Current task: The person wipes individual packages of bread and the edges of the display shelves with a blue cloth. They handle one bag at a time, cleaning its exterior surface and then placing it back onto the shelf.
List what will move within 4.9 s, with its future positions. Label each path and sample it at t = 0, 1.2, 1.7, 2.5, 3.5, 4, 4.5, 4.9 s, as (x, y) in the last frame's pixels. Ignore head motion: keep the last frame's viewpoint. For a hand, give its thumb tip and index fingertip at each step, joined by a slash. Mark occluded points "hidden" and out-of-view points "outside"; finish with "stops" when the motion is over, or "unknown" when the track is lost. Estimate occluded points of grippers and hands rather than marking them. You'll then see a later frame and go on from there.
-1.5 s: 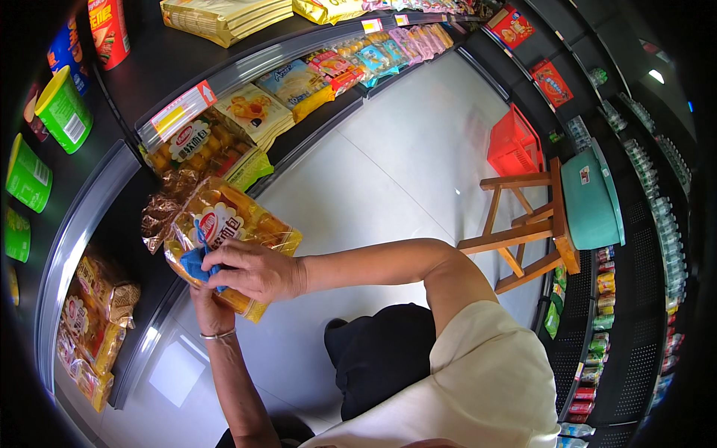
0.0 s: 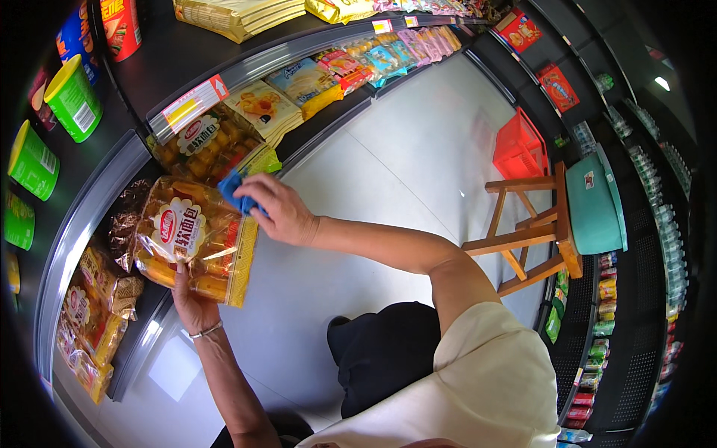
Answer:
blue cleaning cloth: (237, 192) (243, 193) (209, 282) (292, 216) (294, 223) (280, 227) (280, 236) (276, 236)
yellow bread bag with gathered gold top: (190, 235) (186, 241) (201, 217) (221, 250) (222, 252) (177, 238) (149, 222) (142, 229)
left hand: (179, 266)/(178, 250) (175, 267)/(176, 250) (173, 266)/(188, 241) (193, 273)/(198, 246) (191, 258)/(192, 242) (156, 256)/(157, 247) (122, 219)/(116, 218) (188, 236)/(163, 212)
right hand: (254, 214)/(241, 203) (256, 205)/(240, 188) (241, 294)/(227, 303) (254, 200)/(244, 203) (263, 213)/(253, 204) (266, 201)/(255, 204) (266, 215)/(257, 215) (263, 217)/(254, 217)

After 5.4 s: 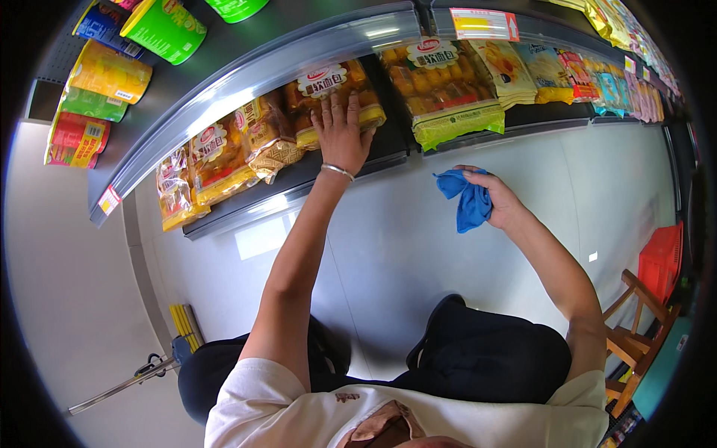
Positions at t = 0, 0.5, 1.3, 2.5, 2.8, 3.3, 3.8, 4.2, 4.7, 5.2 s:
blue cleaning cloth: (467, 199) (473, 180) (480, 150) (477, 198) (476, 213) (511, 202) (498, 210) (508, 222) (531, 163) (456, 155)
large bread bag with green ends: (440, 85) (440, 85) (449, 83) (456, 118) (453, 125) (454, 152) (446, 178) (452, 184) (458, 197) (486, 220)
left hand: (372, 127)/(360, 95) (431, 151)/(408, 129) (421, 139)/(411, 126) (375, 124)/(393, 123) (395, 140)/(395, 132) (401, 167)/(398, 155) (387, 167)/(402, 170) (380, 188)/(398, 173) (415, 202)/(418, 178) (444, 221)/(446, 197)
right hand: (467, 173)/(456, 170) (478, 153)/(471, 153) (483, 121)/(482, 123) (479, 163)/(474, 164) (475, 183)/(469, 180) (506, 176)/(493, 177) (480, 182)/(468, 176) (492, 207)/(478, 186) (532, 146)/(529, 136) (453, 183)/(443, 156)

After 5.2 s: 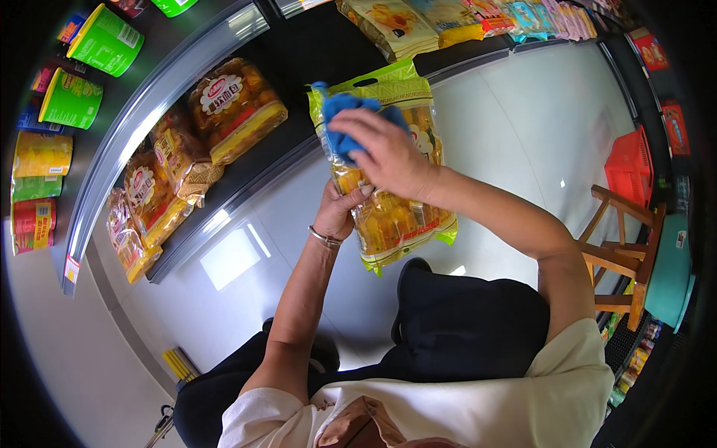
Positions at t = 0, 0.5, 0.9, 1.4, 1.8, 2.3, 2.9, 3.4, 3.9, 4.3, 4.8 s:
blue cleaning cloth: (353, 121) (406, 103) (355, 149) (362, 143) (434, 127) (432, 132) (389, 61) (355, 162) (432, 114) (431, 93) (341, 164)
large bread bag with green ends: (387, 174) (385, 170) (369, 162) (365, 160) (369, 157) (370, 149) (385, 195) (381, 181) (376, 165) (376, 154) (358, 143)
left hand: (368, 190)/(365, 167) (368, 188)/(366, 166) (345, 181)/(345, 159) (337, 180)/(339, 160) (328, 181)/(334, 160) (312, 162)/(325, 151) (337, 168)/(369, 160) unknown
right hand: (359, 149)/(339, 126) (409, 111)/(398, 95) (375, 172)/(356, 166) (386, 165)/(368, 154) (425, 102)/(412, 105) (416, 103)/(399, 108) (410, 82)/(392, 68) (399, 197)/(377, 183) (416, 114)/(413, 102) (421, 97)/(418, 88) (375, 192)/(337, 186)

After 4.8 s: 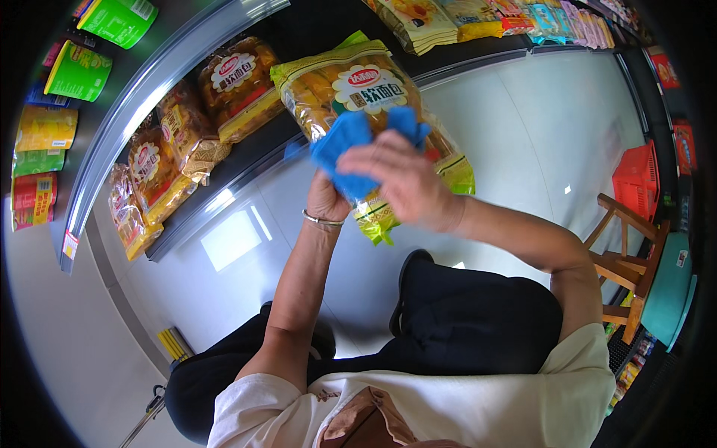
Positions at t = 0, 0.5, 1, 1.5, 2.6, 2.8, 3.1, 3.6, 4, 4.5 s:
blue cleaning cloth: (353, 148) (411, 96) (432, 176) hidden (459, 99) (392, 98) (345, 124) (403, 74) (377, 84) (358, 128)
large bread bag with green ends: (370, 129) (357, 129) (366, 120) (395, 120) (375, 142) (377, 147) (379, 150) (390, 155) (397, 162) (392, 157)
left hand: (329, 157)/(346, 135) (357, 154)/(354, 130) (416, 152)/(389, 114) (431, 163)/(385, 115) (350, 165)/(355, 142) (361, 172)/(364, 146) (364, 174)/(364, 147) (385, 183)/(385, 154) (392, 188)/(392, 159) (363, 164)/(373, 146)
right hand: (385, 178)/(347, 170) (422, 113)/(412, 94) (402, 137)/(400, 100) (434, 111)/(415, 110) (455, 83)/(452, 70) (412, 101)/(398, 72) (370, 161)/(347, 139) (426, 91)/(413, 76) (408, 95)/(393, 84) (395, 134)/(378, 124)

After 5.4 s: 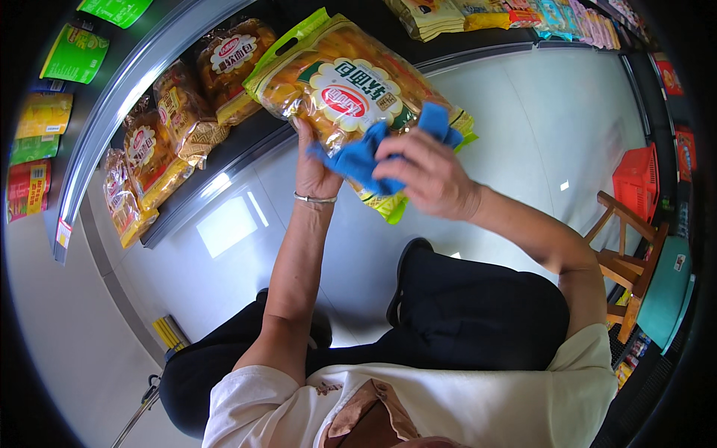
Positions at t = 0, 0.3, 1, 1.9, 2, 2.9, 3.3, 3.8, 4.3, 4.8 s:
blue cleaning cloth: (375, 157) (418, 141) (460, 79) (444, 179) (444, 176) (424, 103) (411, 87) (414, 88) (399, 49) (338, 62)
large bread bag with green ends: (356, 106) (337, 94) (384, 114) (350, 95) (349, 92) (359, 42) (346, 34) (344, 33) (340, 39) (340, 39)
left hand: (296, 118)/(328, 99) (281, 115)/(307, 93) (318, 130)/(344, 112) (313, 112)/(314, 93) (315, 108)/(315, 89) (317, 27)/(301, 18) (363, 96)/(355, 47) (349, 88)/(346, 45) (297, 252)/(320, 234) (301, 262)/(316, 232)
right hand: (406, 172)/(388, 170) (437, 155)/(425, 150) (450, 81)/(433, 74) (436, 124)/(419, 118) (435, 121)/(419, 119) (423, 68)/(419, 67) (411, 53)/(407, 55) (400, 53)/(404, 49) (394, 49)/(398, 22) (358, 83)/(343, 68)

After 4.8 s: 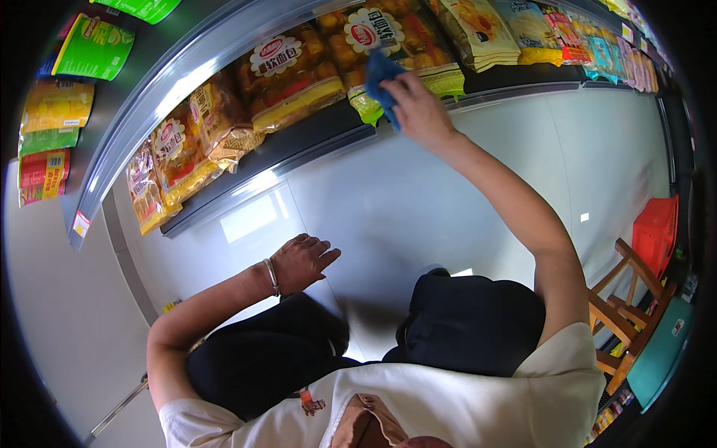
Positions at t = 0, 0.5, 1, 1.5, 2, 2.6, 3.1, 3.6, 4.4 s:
blue cleaning cloth: (383, 82) (321, 208) (318, 124) (253, 158) (278, 148) (195, 204) (198, 204) (174, 227) (164, 214)
left hand: (321, 279)/(340, 252) (333, 224)/(324, 190) (344, 170)/(354, 127) (266, 183)/(276, 158) (291, 171)/(302, 147) (212, 213)/(212, 195) (220, 214)/(215, 194) (182, 236)/(177, 224) (162, 215)/(141, 207)
right hand: (401, 106)/(388, 89) (339, 208)/(323, 183) (378, 206)/(368, 185) (373, 212)/(361, 200) (382, 226)/(371, 215) (384, 266)/(365, 248) (392, 281)/(360, 252) (391, 282)/(355, 255) (400, 292)/(360, 266)

